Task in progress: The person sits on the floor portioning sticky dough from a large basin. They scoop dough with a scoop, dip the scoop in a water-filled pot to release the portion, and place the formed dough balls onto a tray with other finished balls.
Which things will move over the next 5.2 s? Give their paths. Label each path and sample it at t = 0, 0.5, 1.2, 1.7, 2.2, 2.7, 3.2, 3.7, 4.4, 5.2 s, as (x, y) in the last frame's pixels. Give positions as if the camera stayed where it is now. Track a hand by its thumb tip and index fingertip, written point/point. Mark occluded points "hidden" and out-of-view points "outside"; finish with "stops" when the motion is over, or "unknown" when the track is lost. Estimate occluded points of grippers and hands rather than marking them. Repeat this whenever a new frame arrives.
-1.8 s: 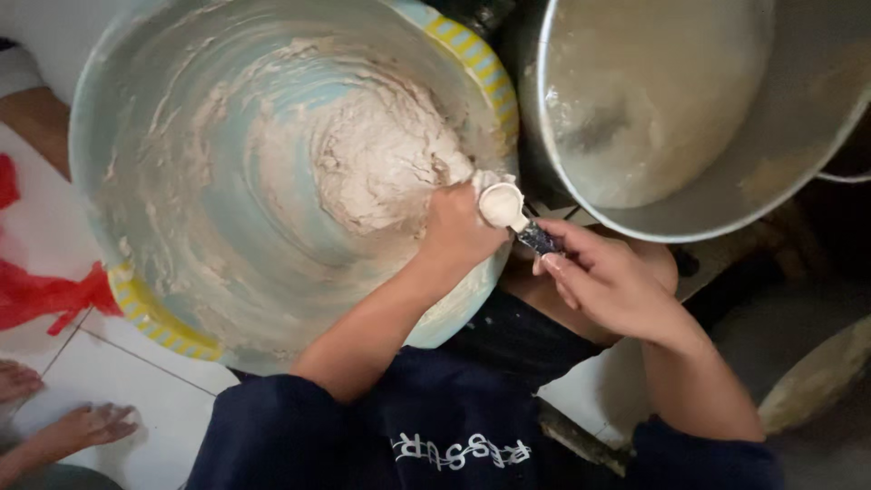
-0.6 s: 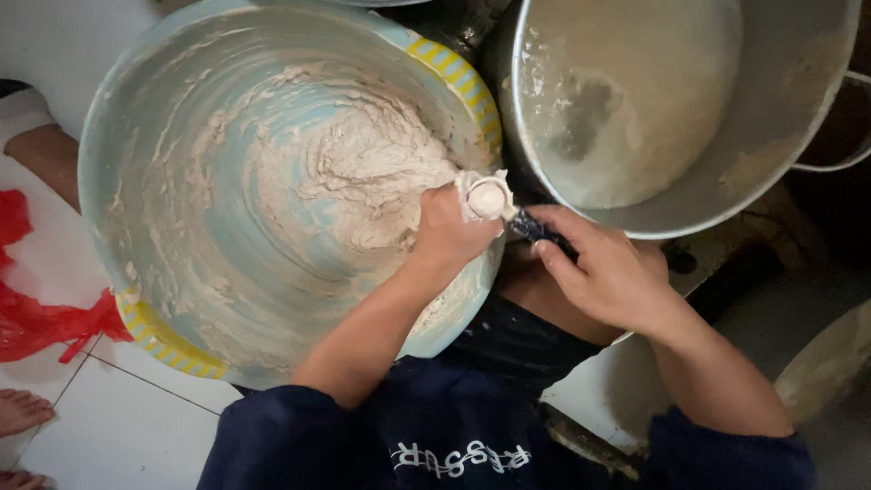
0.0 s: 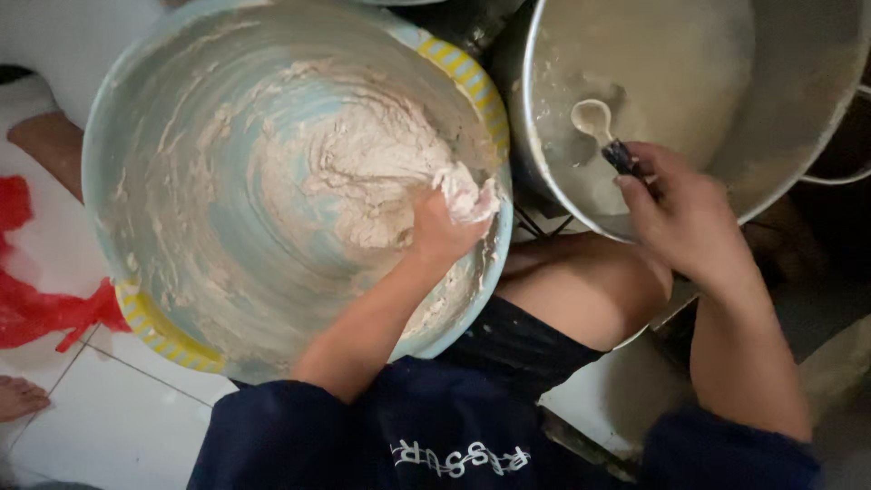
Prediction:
white scoop with black handle: (607, 142) (520, 222) (529, 229) (579, 157) (627, 109) (514, 221) (600, 145) (511, 230) (622, 115) (565, 173)
mass of sticky pale dough: (381, 163) (375, 171) (383, 170) (389, 175) (364, 162) (383, 165) (380, 161) (380, 164) (374, 151) (377, 145)
left hand: (491, 203)/(474, 200) (489, 223)/(472, 210) (504, 232)/(486, 218) (385, 169)/(353, 156) (469, 185)/(459, 178) (494, 207)/(484, 191) (479, 179)/(464, 190) (491, 218)/(477, 202) (470, 183)/(462, 174) (470, 172)/(446, 176)
right hand: (620, 176)/(627, 142) (552, 257)/(529, 221) (558, 259)/(552, 224) (602, 201)/(591, 158) (636, 147)/(646, 118) (544, 252)/(525, 220) (616, 176)/(615, 137) (543, 257)/(518, 225) (635, 145)/(642, 113) (591, 210)/(581, 174)

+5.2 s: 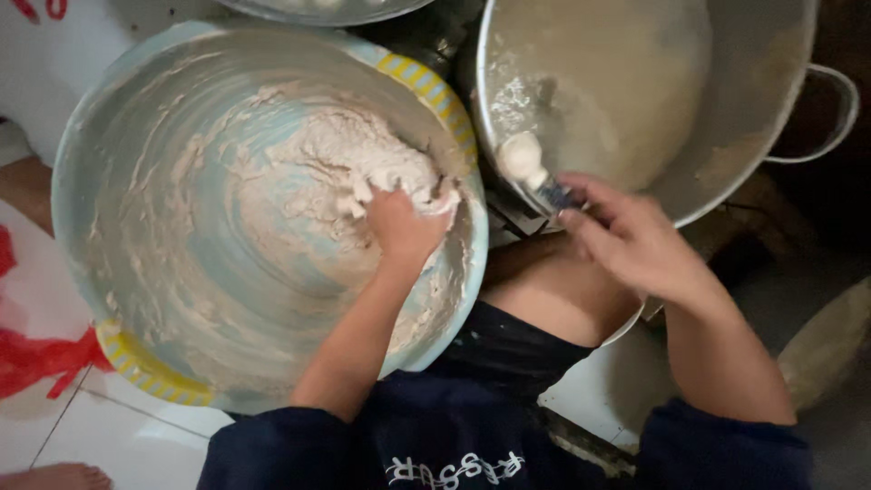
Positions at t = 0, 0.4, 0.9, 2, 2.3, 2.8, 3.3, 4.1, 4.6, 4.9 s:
white scoop with black handle: (540, 182) (568, 164) (501, 216) (495, 221) (549, 163) (514, 213) (558, 162) (496, 230) (577, 118) (601, 111)
left hand: (451, 188)/(428, 193) (466, 194)/(448, 204) (449, 207)/(431, 190) (485, 212)/(464, 200) (452, 180)/(430, 172) (490, 212)/(471, 205) (454, 191)/(432, 184) (478, 225)/(456, 212) (419, 237)/(408, 234) (458, 192)/(450, 183)
right hand: (569, 218)/(557, 183) (592, 203)/(579, 170) (535, 244)/(509, 216) (526, 251)/(516, 211) (580, 202)/(569, 160) (546, 246)/(532, 200) (584, 203)/(575, 156) (526, 255)/(503, 225) (592, 151)/(591, 112) (613, 146)/(622, 117)

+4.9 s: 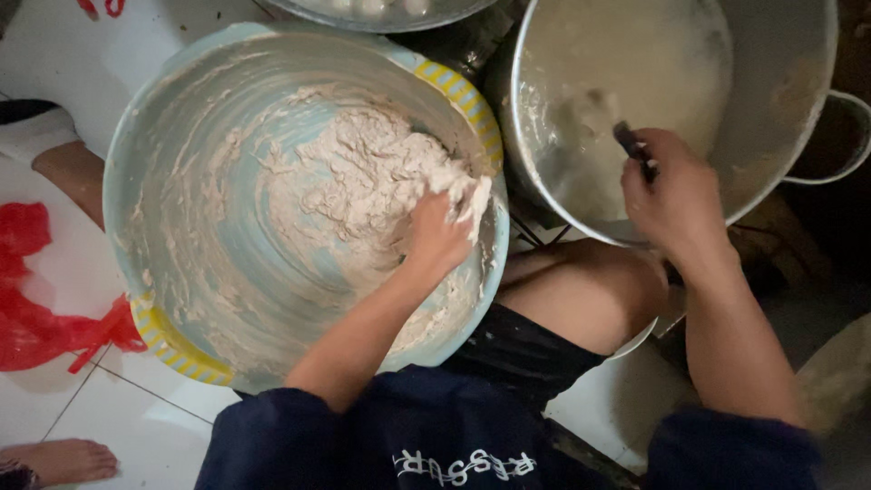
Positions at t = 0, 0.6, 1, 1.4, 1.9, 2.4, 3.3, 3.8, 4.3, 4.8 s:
white scoop with black handle: (621, 131) (510, 227) (582, 166) (523, 220) (577, 157) (613, 147) (591, 165) (518, 227) (601, 146) (537, 223)
mass of sticky pale dough: (377, 173) (376, 173) (377, 173) (380, 176) (396, 182) (375, 169) (378, 170) (381, 174) (405, 189) (381, 178)
left hand: (478, 200)/(471, 192) (493, 216)/(482, 200) (475, 187)/(467, 192) (505, 224)/(489, 208) (356, 187)/(331, 198) (493, 185)/(484, 191) (475, 189)/(467, 193) (500, 223)/(492, 208) (391, 132)/(345, 116) (492, 201)/(475, 209)
right hand: (631, 164)/(640, 137) (541, 256)/(525, 230) (603, 194)/(601, 158) (553, 259)/(540, 213) (603, 197)/(586, 158) (634, 198)/(626, 169) (610, 194)/(609, 159) (546, 264)/(531, 221) (625, 183)/(621, 142) (570, 255)/(555, 226)

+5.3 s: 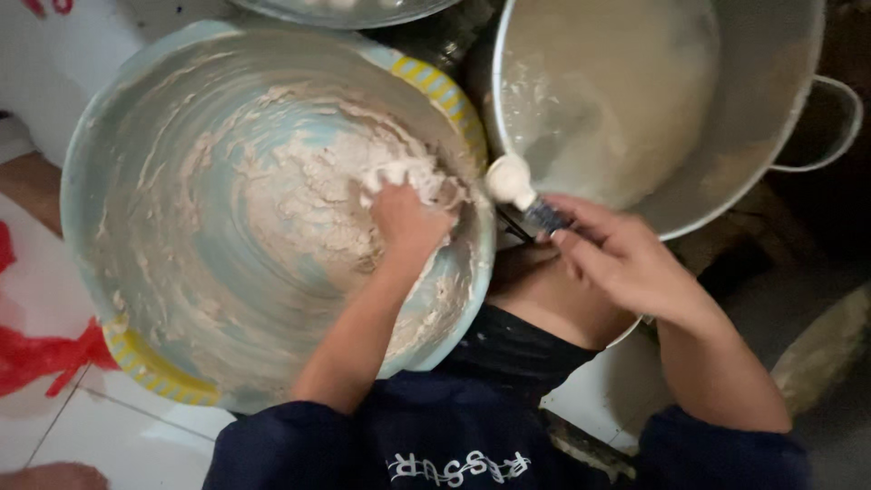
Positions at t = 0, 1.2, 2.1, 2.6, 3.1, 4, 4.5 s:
white scoop with black handle: (528, 201) (562, 149) (510, 217) (564, 163) (509, 226) (525, 217) (543, 191)
mass of sticky pale dough: (354, 184) (378, 189) (367, 181) (362, 176) (371, 181) (367, 180) (386, 193)
left hand: (458, 197)/(423, 198) (325, 204)/(309, 217) (483, 218)/(474, 205) (456, 189)/(440, 188) (492, 222)/(478, 211) (487, 222)/(466, 211) (353, 172)/(319, 183)
right hand: (563, 239)/(542, 199) (587, 193)/(576, 150) (539, 248)/(531, 208) (587, 198)/(582, 154) (537, 261)/(523, 214) (557, 251)/(544, 212) (573, 232)/(557, 187)

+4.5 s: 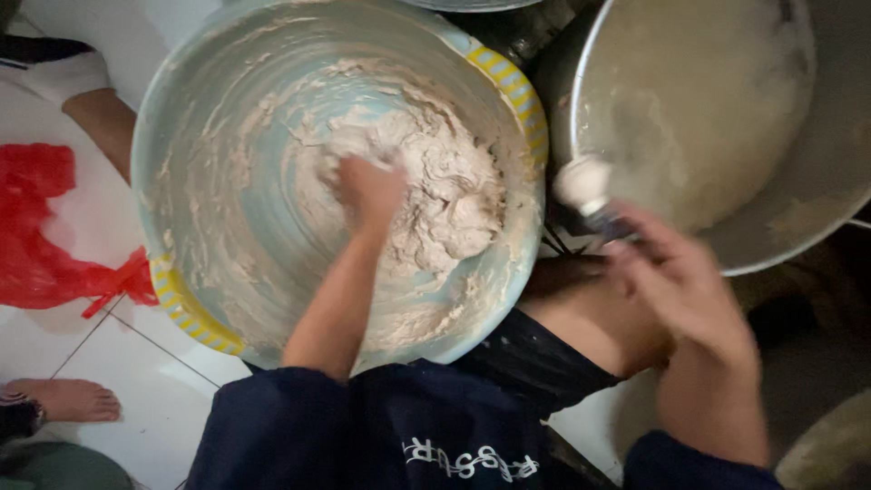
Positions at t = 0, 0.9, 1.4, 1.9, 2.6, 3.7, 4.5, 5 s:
white scoop with black handle: (595, 207) (698, 129) (721, 137) (717, 184) (667, 158) (612, 181) (596, 211) (597, 227)
mass of sticky pale dough: (429, 184) (425, 189) (421, 181) (414, 189) (399, 169) (419, 181) (408, 173) (413, 177)
left hand: (401, 158)/(366, 162) (347, 54)/(330, 60) (479, 247)/(467, 238) (290, 211)/(275, 205) (490, 219)/(493, 201) (479, 198)/(460, 197) (494, 207)/(469, 197) (517, 212)/(495, 217)
right hand: (619, 254)/(609, 204) (691, 178)/(699, 145) (705, 181)/(715, 154) (705, 221)/(725, 197) (663, 200)/(679, 165) (636, 223)/(631, 184) (613, 258)/(609, 209) (622, 263)/(615, 223)

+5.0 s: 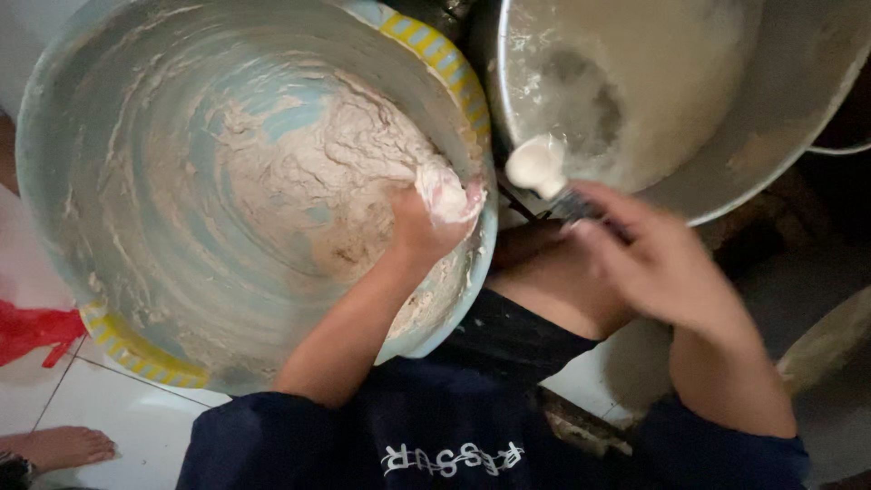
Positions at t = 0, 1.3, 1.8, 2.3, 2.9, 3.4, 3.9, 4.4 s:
white scoop with black handle: (558, 191) (551, 186) (564, 159) (528, 202) (566, 134) (620, 86) (502, 206) (592, 132)
mass of sticky pale dough: (362, 163) (368, 157) (368, 151) (371, 168) (378, 168) (372, 145) stops
left hand: (478, 183)/(456, 193) (496, 177)/(472, 179) (457, 165)/(435, 163) (492, 194)/(469, 193) (363, 222)/(353, 226) (472, 160)/(460, 159) (484, 196)/(472, 179) (461, 166)/(450, 173)
right hand: (588, 225)/(576, 183) (593, 224)/(577, 191) (593, 210)/(578, 159) (569, 242)/(553, 196) (596, 187)/(579, 141) (628, 133)/(634, 98) (536, 239)/(517, 199) (610, 172)/(607, 126)

